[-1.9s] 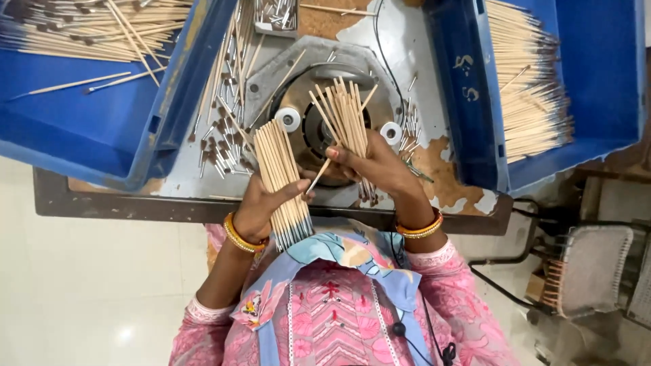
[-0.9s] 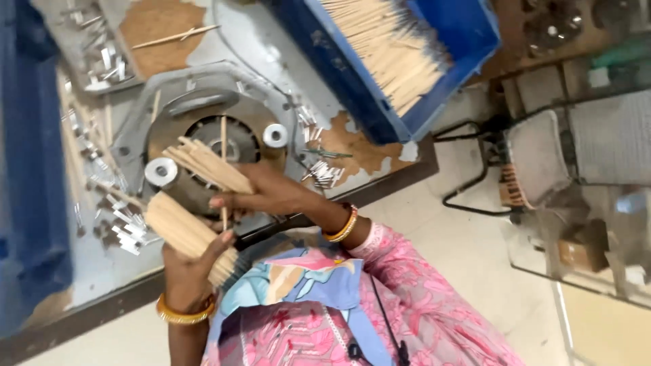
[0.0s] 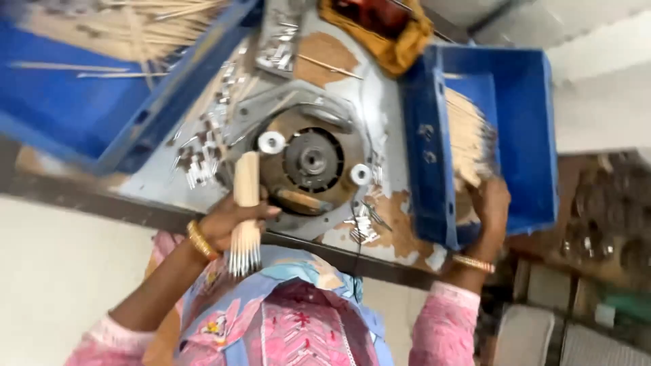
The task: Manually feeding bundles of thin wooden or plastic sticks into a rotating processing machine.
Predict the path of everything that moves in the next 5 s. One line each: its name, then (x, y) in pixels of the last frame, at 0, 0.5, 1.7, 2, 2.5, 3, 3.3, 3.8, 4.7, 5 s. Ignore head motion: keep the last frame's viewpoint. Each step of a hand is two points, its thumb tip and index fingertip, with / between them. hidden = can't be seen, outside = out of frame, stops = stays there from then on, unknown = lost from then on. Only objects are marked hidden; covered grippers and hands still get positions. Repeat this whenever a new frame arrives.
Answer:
bundle of wooden brush sticks: (245, 211) (66, 61) (143, 24) (126, 20) (104, 29) (105, 51) (104, 41) (105, 47) (108, 60) (105, 56)
left hand: (270, 212)/(264, 197) (82, 57)/(84, 27) (175, 11)/outside (159, 9)/outside (138, 37)/(136, 14) (135, 61)/(134, 37) (126, 63)/(112, 30) (127, 76)/(114, 37) (138, 69)/(118, 44) (135, 60)/(108, 29)
right hand: (465, 185)/(479, 185) (464, 194)/(466, 196) (482, 192)/(485, 194) (484, 189)/(485, 192) (482, 191)/(483, 192) (483, 189)/(485, 191) (485, 189)/(486, 192) (486, 191)/(487, 194) (481, 191)/(484, 193) (480, 191)/(484, 194)

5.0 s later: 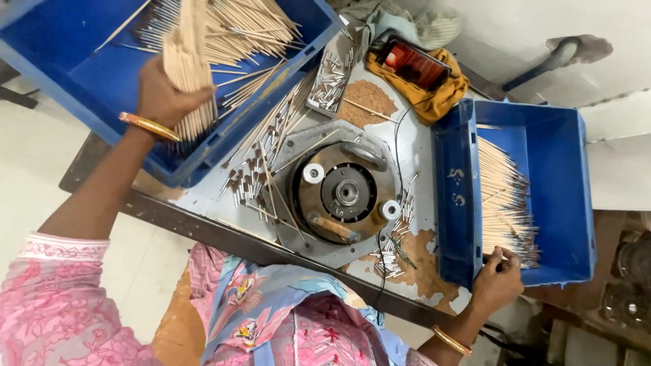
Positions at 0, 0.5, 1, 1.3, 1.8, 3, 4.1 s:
bundle of wooden brush sticks: (190, 83) (156, 74) (318, 225) (309, 240) (295, 254) (266, 246) (279, 235)
small bunch of wooden brush sticks: hidden hidden hidden hidden hidden (418, 232) (351, 223)
left hand: (212, 89)/(197, 63) (147, 31)/(133, 22) (332, 230)/(335, 203) (311, 242)/(321, 232) (299, 237)/(310, 216) (278, 220)/(283, 215) (299, 230)/(297, 208)
right hand: (497, 248)/(500, 251) (496, 252)/(500, 253) (334, 120)/(353, 86) (306, 183)/(315, 172) (296, 211)/(292, 199) (442, 237)/(427, 229) (356, 226)/(356, 222)

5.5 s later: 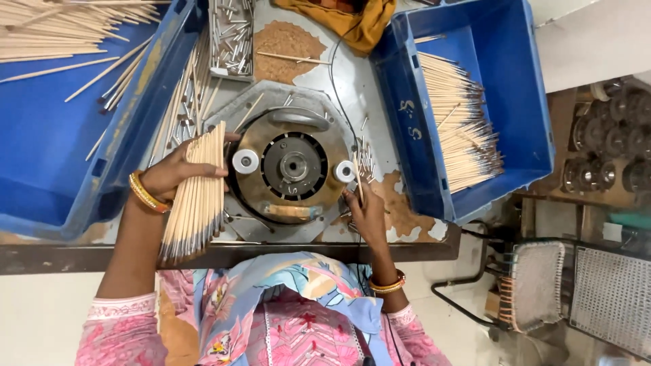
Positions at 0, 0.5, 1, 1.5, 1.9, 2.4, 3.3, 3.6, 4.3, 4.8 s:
bundle of wooden brush sticks: (197, 193) (212, 233) (234, 249) (208, 251) (211, 248) (226, 216) (222, 229) (218, 232) (229, 236) (226, 237)
small bunch of wooden brush sticks: (359, 185) (352, 142) (253, 220) (365, 190) (296, 160) (264, 223) (404, 195) (302, 159) (314, 161) (321, 184)
left hand: (224, 175)/(236, 141) (228, 213)/(221, 174) (257, 245)/(256, 218) (211, 212)/(218, 205) (219, 222)/(214, 201) (224, 183)/(213, 174) (236, 210)/(230, 188) (232, 213)/(227, 194) (249, 217)/(245, 198) (243, 225)/(238, 201)
right hand: (347, 192)/(350, 187) (350, 153)/(351, 138) (265, 229)/(260, 212) (363, 188)/(356, 181) (294, 169)/(296, 168) (258, 226)/(255, 214) (383, 182)/(375, 176) (309, 169)/(306, 156) (328, 167)/(326, 156) (305, 200)/(296, 178)

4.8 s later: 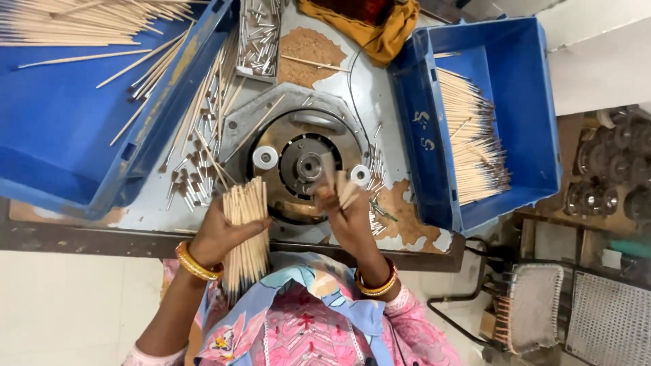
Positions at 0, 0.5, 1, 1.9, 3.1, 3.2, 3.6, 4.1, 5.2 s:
bundle of wooden brush sticks: (246, 234) (237, 238) (262, 235) (260, 229) (240, 239) (243, 237) (254, 226) (249, 239) (259, 239)
small bunch of wooden brush sticks: (342, 190) (315, 168) (294, 218) (332, 195) (310, 168) (316, 170) (355, 172) (325, 185) (312, 213)
left hand: (264, 223)/(260, 200) (251, 215)/(251, 204) (287, 231)/(287, 199) (284, 222)/(281, 195) (252, 225)/(247, 203) (259, 224)/(251, 201) (274, 220)/(266, 192) (266, 227)/(258, 201) (278, 229)/(277, 201)
right hand: (325, 204)/(318, 182) (331, 176)/(329, 157) (309, 225)/(307, 205) (337, 209)/(333, 197) (327, 176)/(324, 160) (326, 182)/(319, 166) (344, 193)/(345, 179) (318, 193)/(314, 176) (324, 226)/(323, 210)

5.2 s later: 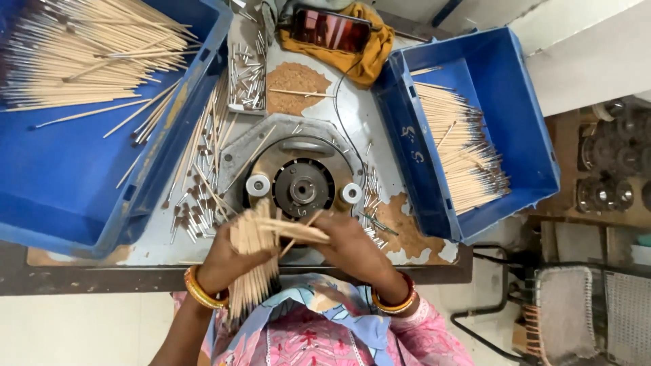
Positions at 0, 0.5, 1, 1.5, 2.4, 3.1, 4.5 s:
bundle of wooden brush sticks: (252, 262) (236, 265) (243, 252) (249, 262) (252, 259) (245, 263) (238, 263)
small bunch of wooden brush sticks: (300, 232) (296, 188) (317, 187) (289, 217) (268, 242) (300, 206) (295, 191)
left hand: (271, 251)/(267, 223) (248, 254)/(240, 230) (257, 237)/(247, 220) (267, 257)/(261, 230) (270, 258)/(268, 229) (259, 252)/(251, 231) (246, 250)/(242, 235)
right hand: (313, 243)/(311, 228) (317, 199)/(312, 182) (332, 198)/(328, 189) (296, 228)/(291, 204) (289, 242)/(288, 225) (301, 216)/(297, 198) (317, 198)/(313, 181)

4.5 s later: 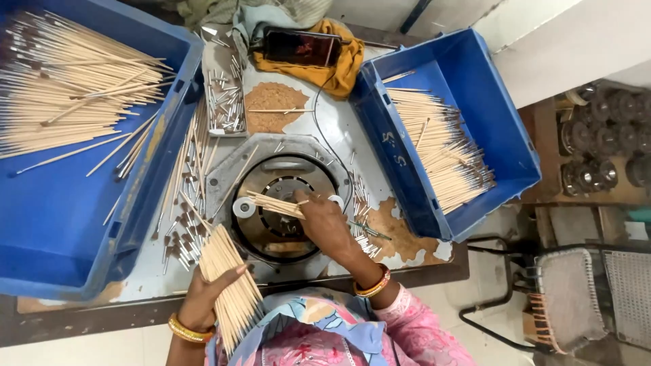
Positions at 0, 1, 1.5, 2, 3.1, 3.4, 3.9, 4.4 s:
small bunch of wooden brush sticks: (282, 206) (277, 207) (298, 200) (283, 226) (318, 210) (282, 209) (297, 231) (288, 209)
left hand: (238, 270)/(233, 256) (244, 274)/(235, 257) (253, 266)/(245, 245) (257, 270)/(246, 246) (259, 264)/(253, 246) (238, 274)/(232, 257) (260, 267)/(252, 243) (247, 272)/(240, 253)
right hand: (304, 212)/(298, 195) (301, 213)/(291, 198) (311, 212)/(309, 200) (285, 238)/(281, 215) (307, 231)/(308, 219) (303, 216)/(295, 197) (303, 244)/(300, 233) (298, 222)/(294, 207)

